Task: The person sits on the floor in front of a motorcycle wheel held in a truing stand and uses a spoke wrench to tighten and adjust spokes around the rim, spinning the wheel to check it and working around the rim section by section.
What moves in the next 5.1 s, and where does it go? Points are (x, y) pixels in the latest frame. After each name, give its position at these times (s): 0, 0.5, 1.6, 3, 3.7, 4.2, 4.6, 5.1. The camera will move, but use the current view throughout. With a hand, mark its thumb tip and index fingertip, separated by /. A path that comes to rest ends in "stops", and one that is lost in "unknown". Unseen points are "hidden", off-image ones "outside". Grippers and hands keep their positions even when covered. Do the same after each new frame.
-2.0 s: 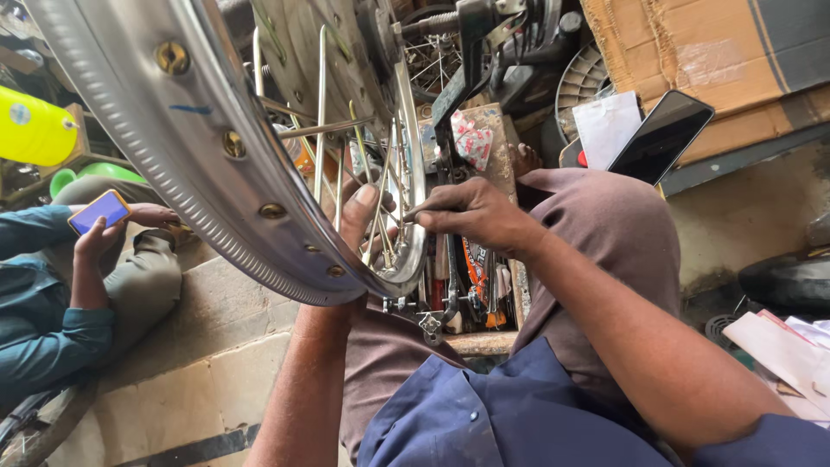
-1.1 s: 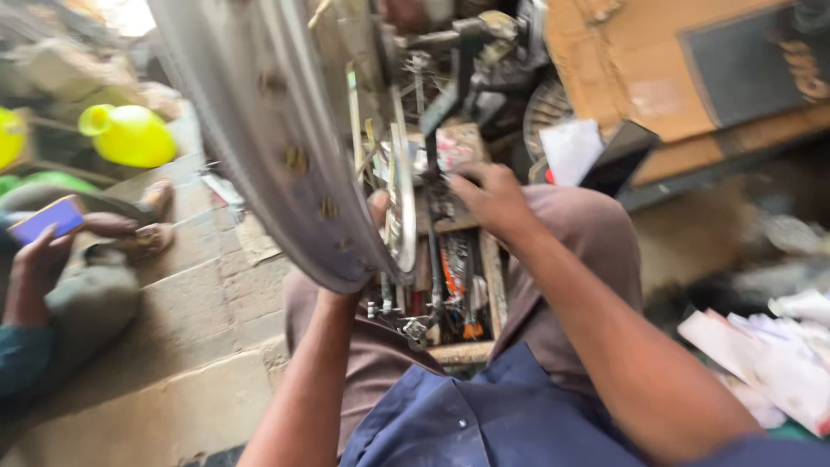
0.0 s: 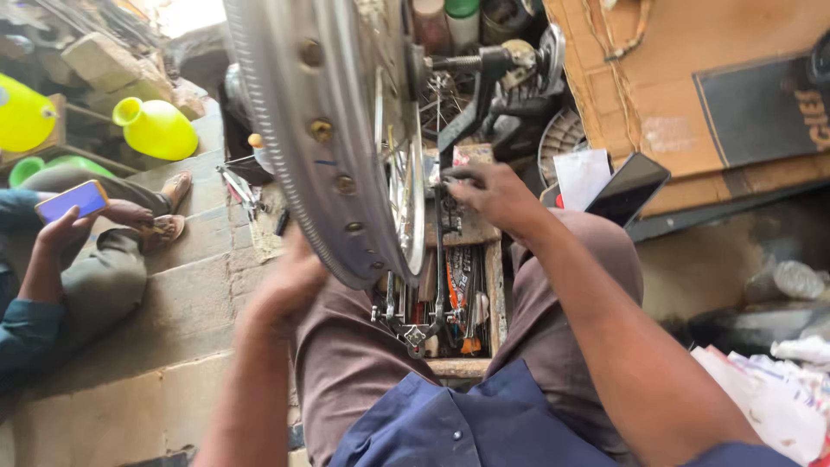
silver spoked motorcycle wheel: (335, 110) (365, 92) (403, 95) (397, 103) (396, 105) (397, 107) (368, 110) (353, 115)
small metal spoke wrench: (444, 183) hidden hidden hidden hidden hidden hidden (448, 201)
left hand: (358, 230)/(361, 205) (340, 164)/(335, 174) (387, 297)/(374, 274) (388, 280)/(383, 260) (391, 280)/(383, 261) (386, 279)/(383, 258) (362, 246)/(345, 236) (348, 228)/(346, 227)
right hand: (449, 194)/(444, 182) (452, 194)/(454, 195) (458, 200)/(461, 203) (460, 197)/(462, 202) (459, 198)/(462, 203) (458, 199)/(461, 203) stops

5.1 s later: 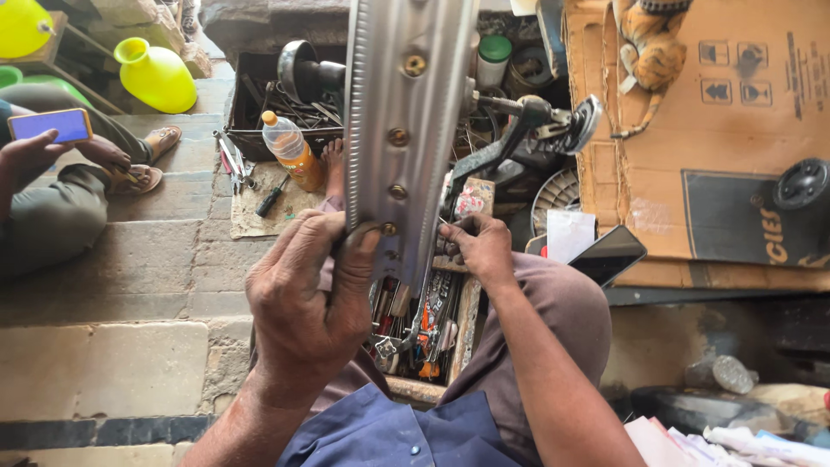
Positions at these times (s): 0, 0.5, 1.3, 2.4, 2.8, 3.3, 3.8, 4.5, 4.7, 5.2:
silver spoked motorcycle wheel: (405, 123) (358, 107) (368, 113) (324, 91) (317, 77) (327, 86) (334, 94) (333, 91) (339, 97) (362, 111)
small metal spoke wrench: (444, 224) (418, 223) (415, 219) (431, 248) (407, 248) (417, 214) hidden hidden hidden hidden
left hand: (371, 226)/(366, 225) (366, 205)/(381, 203) (366, 207)/(384, 203) (378, 210)/(377, 199) (369, 212)/(381, 217) (368, 208)/(380, 203) (323, 208)/(350, 196) (363, 232)/(376, 227) (370, 232)/(379, 226) (374, 231)/(379, 218)
right hand: (442, 228)/(449, 231) (427, 223)/(420, 226) (417, 233)/(418, 219) (443, 234)/(434, 256) (421, 228)/(418, 236) (420, 218)/(425, 212) (430, 242)/(416, 245) (405, 241)/(404, 230) (408, 228)/(400, 211) (414, 219)/(415, 220)

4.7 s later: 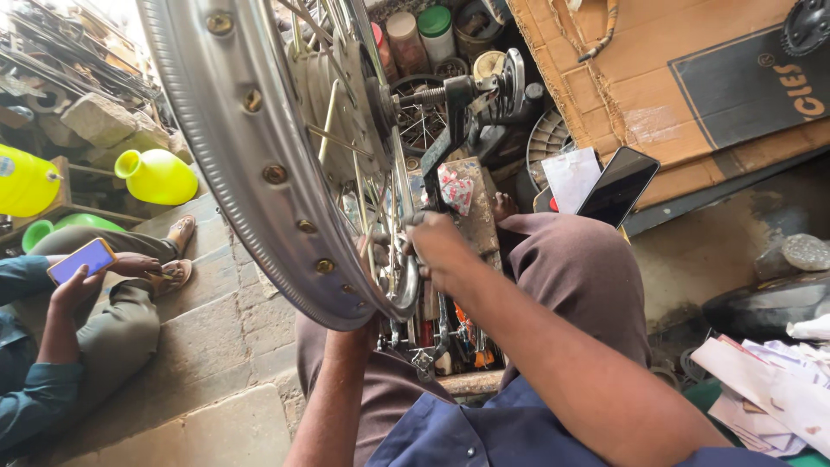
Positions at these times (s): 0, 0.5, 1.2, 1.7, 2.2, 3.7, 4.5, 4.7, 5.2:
silver spoked motorcycle wheel: (292, 143) (318, 146) (274, 144) (269, 157) (255, 148) (252, 156) (286, 150) stops
left hand: (371, 255)/(378, 245) (374, 252)/(374, 238) (348, 250)/(359, 263) (346, 263)/(343, 242) (353, 246)/(364, 255) (367, 246)/(375, 255) (377, 242)/(386, 238) (380, 242)/(389, 239) (376, 237)/(388, 232)
right hand: (408, 235)/(394, 222) (408, 226)/(410, 226) (413, 254)/(417, 255) (414, 236)/(424, 235) (426, 221)/(435, 234) (435, 242)/(441, 252) (416, 250)/(410, 238) (420, 252)/(421, 227) (435, 212)/(437, 201)

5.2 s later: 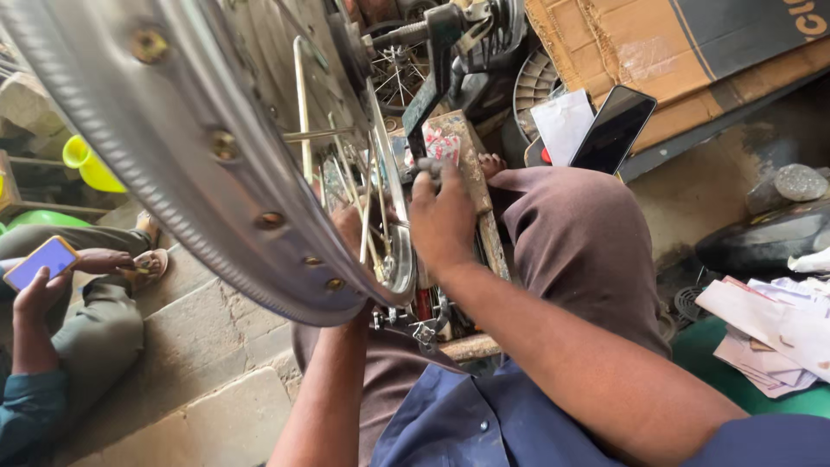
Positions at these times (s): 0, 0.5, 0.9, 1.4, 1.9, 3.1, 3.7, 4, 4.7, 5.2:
silver spoked motorcycle wheel: (246, 123) (247, 183) (224, 151) (234, 125) (284, 124) (230, 111) (287, 111) (367, 101) (285, 144) (223, 109)
small metal spoke wrench: (410, 227) (417, 240) (422, 250) (391, 225) (396, 219) (434, 211) hidden hidden hidden (427, 235)
left hand: (361, 208)/(373, 201) (354, 233)/(376, 228) (353, 215)/(374, 209) (336, 200)/(348, 184) (355, 201)/(372, 189) (351, 195)/(363, 185) (361, 194)/(376, 185) (371, 169)/(392, 162) (365, 209)/(376, 203) (354, 198)/(359, 197)
right hand: (423, 175)/(423, 162) (407, 183)/(406, 173) (439, 201)/(431, 226) (397, 236)/(400, 228) (397, 224)/(410, 224) (423, 211)/(420, 214) (389, 193)/(384, 198) (402, 193)/(405, 185) (414, 212)/(406, 180) (431, 212)/(438, 215)

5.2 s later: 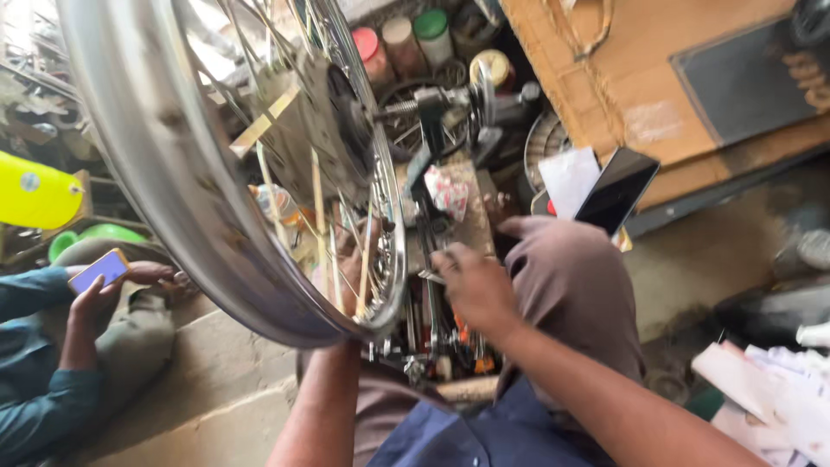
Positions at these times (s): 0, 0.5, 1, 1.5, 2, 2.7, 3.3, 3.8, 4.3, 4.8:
silver spoked motorcycle wheel: (259, 156) (241, 159) (253, 215) (253, 174) (272, 171) (239, 221) (257, 178) (291, 176) (307, 198) (344, 150)
small metal spoke wrench: (429, 276) (389, 251) (405, 265) (420, 279) (396, 261) (396, 254) (397, 249) (407, 253) (416, 257) (451, 220)
left hand: (365, 237)/(371, 236) (353, 242)/(371, 241) (361, 268)/(373, 271) (360, 258)/(369, 251) (369, 255)/(378, 245) (338, 284)/(349, 275) (324, 268)/(357, 243) (335, 252)/(364, 242) (329, 242)/(363, 235) unknown
right hand: (434, 255)/(442, 258) (396, 247)/(403, 246) (417, 252)/(418, 243) (430, 245)/(440, 238) (402, 263)/(404, 263) (404, 232)/(406, 223) (406, 256)/(408, 247) (413, 234)/(415, 223) (428, 223)/(422, 209) (455, 227)/(450, 219)

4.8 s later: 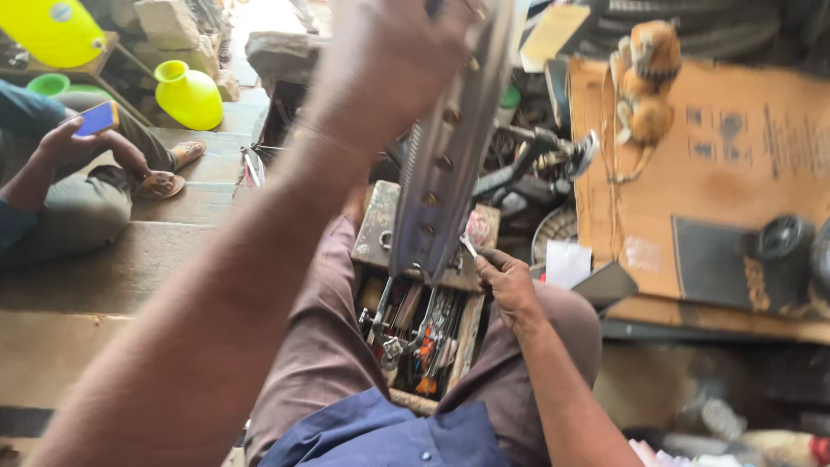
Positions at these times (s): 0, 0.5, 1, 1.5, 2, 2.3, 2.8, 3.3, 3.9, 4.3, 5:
silver spoked motorcycle wheel: (421, 143) (468, 125) (462, 134) (462, 134) (466, 135) (465, 136) (463, 135) (463, 138) (460, 135) (453, 131) (412, 137)
small metal spoke wrench: (468, 246) (469, 247) hidden hidden hidden hidden hidden hidden hidden hidden (447, 245)
right hand: (470, 253)/(466, 246) (461, 242)/(463, 237) (461, 247)/(464, 244) (462, 247)/(463, 245) (463, 248)/(462, 246) (465, 249)/(464, 245) (465, 249)/(464, 244) (465, 249)/(464, 241) (461, 248)/(462, 247) (457, 248)/(461, 249) (452, 249)/(457, 249)

